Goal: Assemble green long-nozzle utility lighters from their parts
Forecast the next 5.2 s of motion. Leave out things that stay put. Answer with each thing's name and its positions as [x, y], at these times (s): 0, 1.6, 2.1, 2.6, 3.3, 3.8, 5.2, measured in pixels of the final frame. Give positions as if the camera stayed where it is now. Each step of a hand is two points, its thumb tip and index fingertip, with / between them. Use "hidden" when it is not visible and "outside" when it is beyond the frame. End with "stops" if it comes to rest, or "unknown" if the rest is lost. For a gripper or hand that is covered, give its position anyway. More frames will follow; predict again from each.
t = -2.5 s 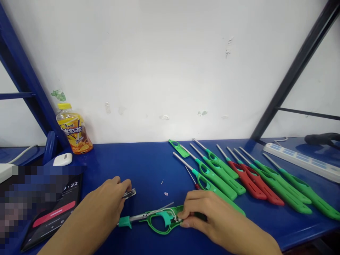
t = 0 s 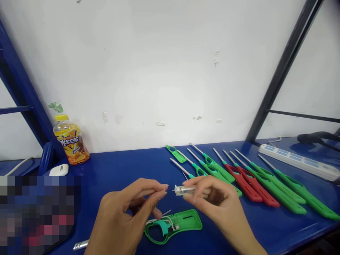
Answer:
clear fuel tank: [186, 190] [184, 209] [187, 203] [190, 198] [185, 202] [183, 203] [182, 202]
small white valve clip: [166, 189] hidden hidden [175, 188] [175, 209] [172, 210] [169, 207]
right hand: [185, 197]/[195, 202] [185, 223]/[171, 200] unknown

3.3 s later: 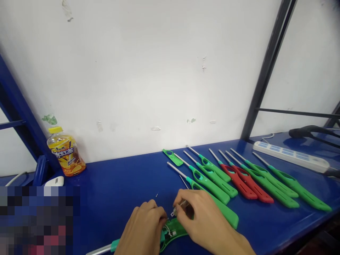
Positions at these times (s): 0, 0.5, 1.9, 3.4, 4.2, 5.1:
left hand: [155, 215]/[166, 226] [153, 213]/[163, 224] [152, 208]/[162, 220] [155, 208]/[164, 221] [152, 210]/[158, 219] [153, 211]/[161, 218]
right hand: [179, 208]/[176, 215] [177, 209]/[172, 214] [174, 206]/[168, 211] [174, 210]/[166, 212] [174, 209]/[167, 212] [172, 212]/[166, 212]

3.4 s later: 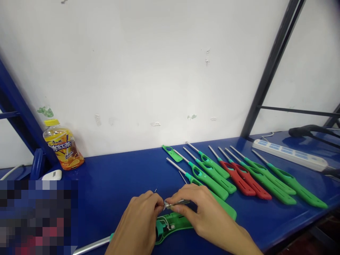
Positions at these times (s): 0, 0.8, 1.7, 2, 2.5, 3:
clear fuel tank: [178, 203] [178, 202] [178, 204] [180, 208] [181, 214] [181, 213]
left hand: [153, 202]/[162, 215] [151, 205]/[157, 214] [152, 205]/[159, 213] [133, 220]/[148, 211] [123, 231]/[137, 232] [125, 230]/[134, 237]
right hand: [172, 205]/[165, 207] [173, 204]/[165, 207] [171, 207]/[164, 207] [173, 217]/[170, 213] [173, 221]/[172, 219] [174, 222]/[171, 221]

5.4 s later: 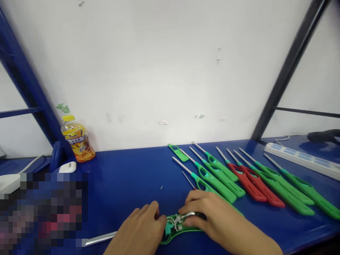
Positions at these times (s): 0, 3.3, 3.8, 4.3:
right hand: [182, 222]/[178, 226] [183, 218]/[180, 214] [177, 155]/[179, 150] [177, 149]/[177, 147]

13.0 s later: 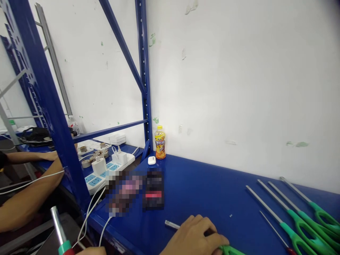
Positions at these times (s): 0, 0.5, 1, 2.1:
green lighter body with metal nozzle: [228, 250] [236, 254] outside outside
green lighter cover shell: [233, 251] outside outside outside

